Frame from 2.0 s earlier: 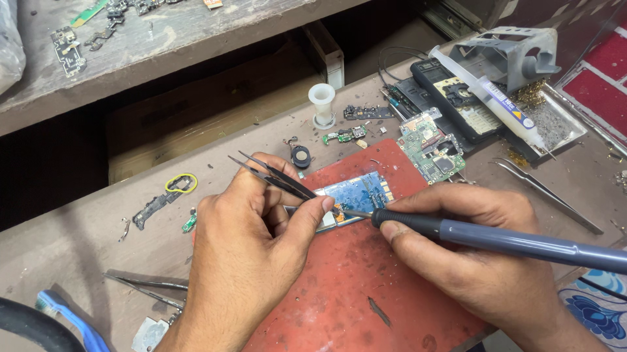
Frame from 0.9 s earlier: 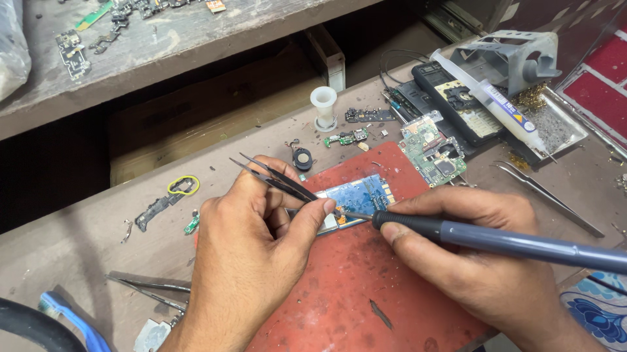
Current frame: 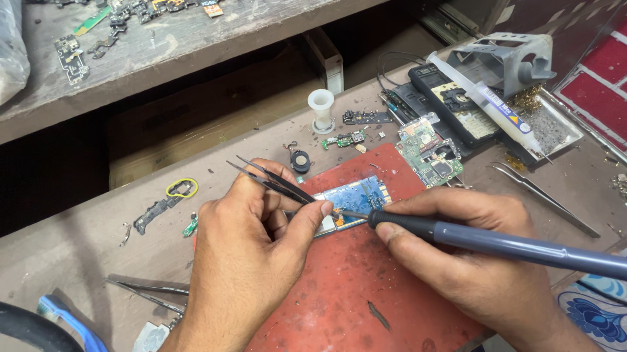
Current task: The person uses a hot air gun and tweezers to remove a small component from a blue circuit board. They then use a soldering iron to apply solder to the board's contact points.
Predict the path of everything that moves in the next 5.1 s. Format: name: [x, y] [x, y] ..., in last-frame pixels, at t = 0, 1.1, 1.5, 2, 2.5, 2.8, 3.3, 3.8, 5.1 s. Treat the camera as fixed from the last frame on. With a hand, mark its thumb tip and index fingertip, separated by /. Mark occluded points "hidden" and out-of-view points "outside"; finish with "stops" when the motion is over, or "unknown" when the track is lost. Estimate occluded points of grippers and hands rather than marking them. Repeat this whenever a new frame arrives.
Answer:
left hand: [319, 205]/[292, 202] [317, 199]/[294, 192] [319, 199]/[298, 195] [318, 200]/[298, 191] [319, 199]/[298, 195] [319, 200]/[300, 191] [319, 200]/[299, 190] unknown

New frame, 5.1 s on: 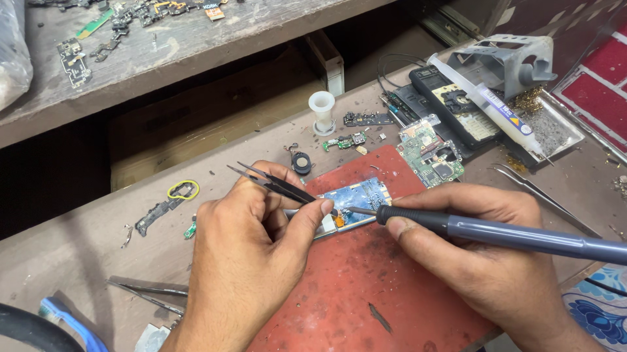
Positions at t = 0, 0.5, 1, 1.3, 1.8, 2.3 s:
right hand: [400, 229]/[394, 211] [399, 234]/[394, 216] [400, 242]/[396, 223] stops

